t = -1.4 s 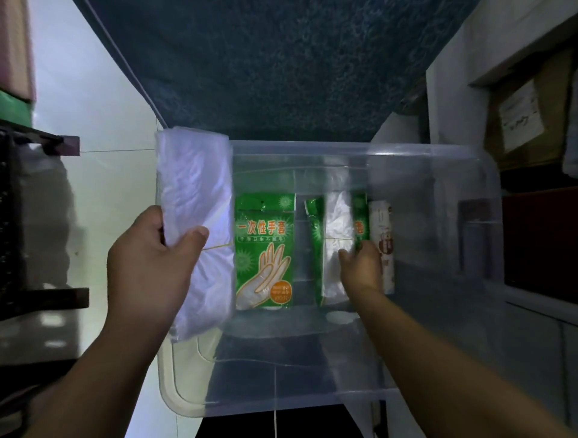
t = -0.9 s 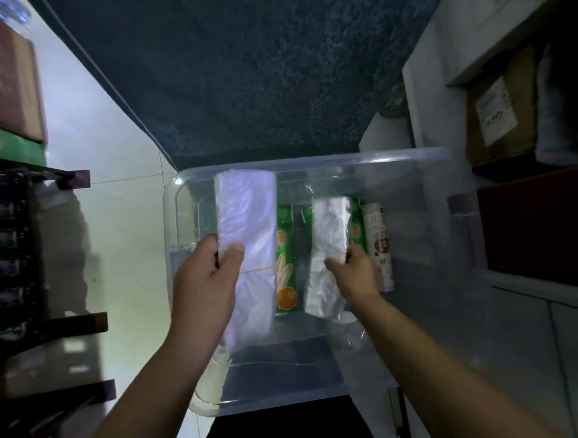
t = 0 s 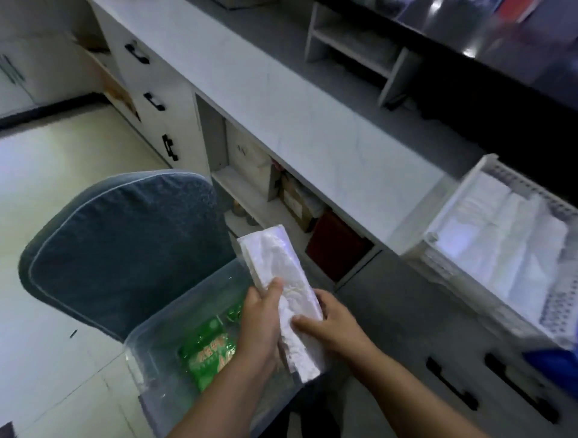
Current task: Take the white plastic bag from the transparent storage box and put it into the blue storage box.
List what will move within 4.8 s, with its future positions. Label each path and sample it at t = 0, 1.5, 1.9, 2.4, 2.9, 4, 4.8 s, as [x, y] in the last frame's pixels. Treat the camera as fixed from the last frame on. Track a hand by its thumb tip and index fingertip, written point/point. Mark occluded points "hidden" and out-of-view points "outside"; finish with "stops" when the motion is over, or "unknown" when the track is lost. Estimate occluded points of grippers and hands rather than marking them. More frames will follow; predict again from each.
white plastic bag bundle: [284, 298] outside outside outside outside outside outside
left hand: [282, 278]/[281, 280] outside outside outside outside outside outside
right hand: [288, 319]/[298, 291] outside outside outside outside outside outside

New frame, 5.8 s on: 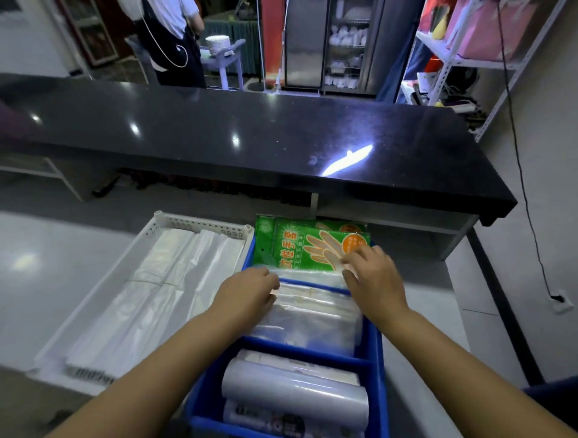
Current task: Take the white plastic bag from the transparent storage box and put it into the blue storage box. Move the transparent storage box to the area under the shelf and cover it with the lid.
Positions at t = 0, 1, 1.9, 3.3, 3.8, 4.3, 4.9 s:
left hand: [274, 290]/[277, 280] [309, 236]/[319, 220] [59, 406]/[59, 394] outside outside outside outside
right hand: [344, 271]/[345, 265] [355, 240]/[357, 228] [152, 341]/[152, 332] outside outside outside outside

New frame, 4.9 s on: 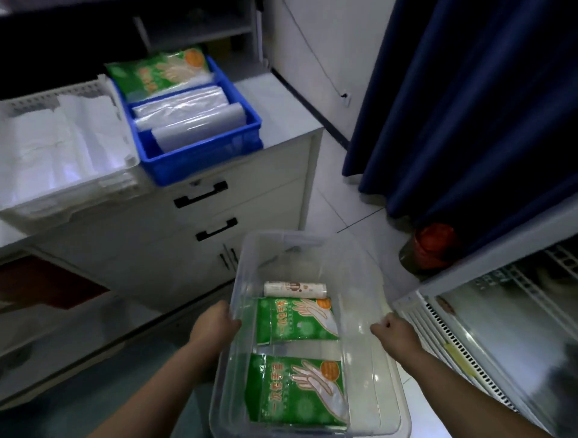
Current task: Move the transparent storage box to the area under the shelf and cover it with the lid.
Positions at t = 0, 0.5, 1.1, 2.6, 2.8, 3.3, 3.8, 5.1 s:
transparent storage box: [305, 343] [399, 245] [415, 129] [312, 24] [299, 17] outside outside outside
left hand: [238, 320]/[229, 319] [340, 212]/[331, 213] [367, 94]/[360, 93] [280, 19]/[279, 18] [270, 13]/[270, 12] [242, 0]/[240, 2] outside outside
right hand: [370, 327]/[381, 334] [470, 236]/[478, 243] [477, 118]/[480, 123] [337, 8]/[343, 5] [321, 1]/outside outside outside outside

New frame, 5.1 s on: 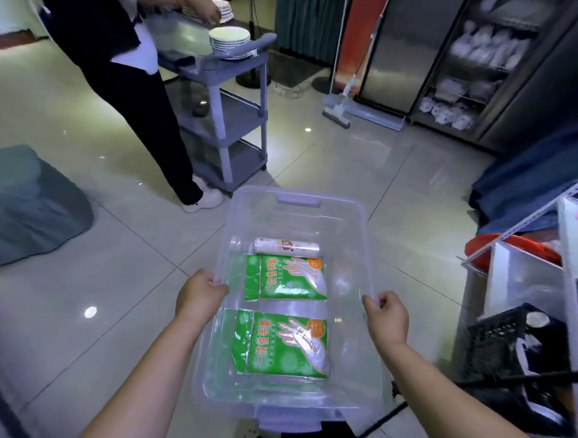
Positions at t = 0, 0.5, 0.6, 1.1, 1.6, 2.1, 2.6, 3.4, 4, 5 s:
transparent storage box: [292, 307] [362, 216] [378, 203] [421, 171] [457, 167] [465, 194] [436, 227] [431, 232] stops
transparent box lid: hidden [526, 315] [526, 315] [526, 315] [526, 315] [526, 315] [526, 315] [526, 315] [528, 317] [484, 244]
left hand: [223, 287]/[218, 286] [318, 190]/[313, 186] [335, 177]/[330, 173] [388, 146]/[386, 143] [427, 143]/[427, 139] [440, 174]/[438, 170] [415, 213]/[414, 209] [419, 215]/[418, 215] [468, 212]/[468, 214] [485, 192]/[506, 198]
right hand: [368, 298]/[377, 310] [418, 226]/[423, 230] [431, 213]/[435, 216] [470, 187]/[475, 187] [501, 186]/[504, 186] [500, 211]/[505, 212] [462, 244]/[465, 243] [464, 246]/[467, 249] [547, 274]/[550, 287] [476, 207]/[487, 208]

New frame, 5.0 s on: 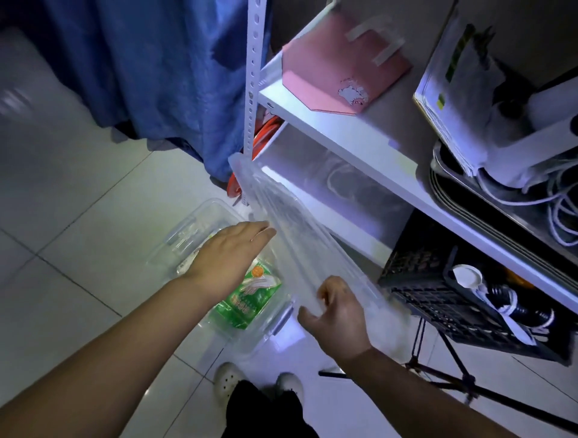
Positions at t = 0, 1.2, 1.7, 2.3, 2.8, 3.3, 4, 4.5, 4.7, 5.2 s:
transparent storage box: [226, 275] [226, 275] [224, 278] [245, 270] [247, 269] [246, 268] [235, 271] [238, 289] [244, 300] [261, 287]
transparent box lid: [312, 253] [223, 266] [221, 266] [241, 256] [246, 260] [260, 266] [247, 273] [248, 293] [255, 304] [270, 288]
left hand: [240, 252]/[273, 221] [184, 327]/[198, 321] [194, 318]/[198, 319] [240, 322]/[241, 305] [234, 308]/[235, 289] [190, 260]/[179, 257] [170, 255]/[161, 243] [196, 313]/[187, 319] [190, 312]/[184, 316] [192, 267]/[177, 266]
right hand: [302, 311]/[324, 304] [284, 319]/[289, 322] [262, 316]/[276, 319] [303, 285]/[313, 287] [306, 286]/[315, 282] [258, 276]/[256, 256] [280, 245]/[286, 234] [283, 265]/[292, 268] [291, 270]/[302, 276] [326, 271]/[338, 288]

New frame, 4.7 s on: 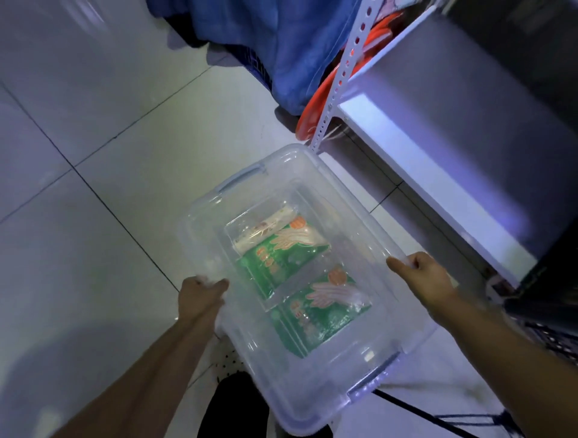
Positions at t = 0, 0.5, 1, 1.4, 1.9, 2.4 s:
transparent storage box: [305, 284] [356, 285] [464, 193] [463, 168] [477, 97] [512, 70]
transparent box lid: [307, 284] [362, 284] [483, 183] [480, 156] [496, 82] [531, 53]
left hand: [225, 280]/[216, 286] [241, 217]/[215, 208] [351, 137]/[345, 110] [325, 129]/[335, 96] [368, 93]/[367, 83] [444, 37]/[441, 35]
right hand: [387, 259]/[405, 274] [504, 291]/[510, 328] outside outside outside/[572, 197] outside/[575, 161]

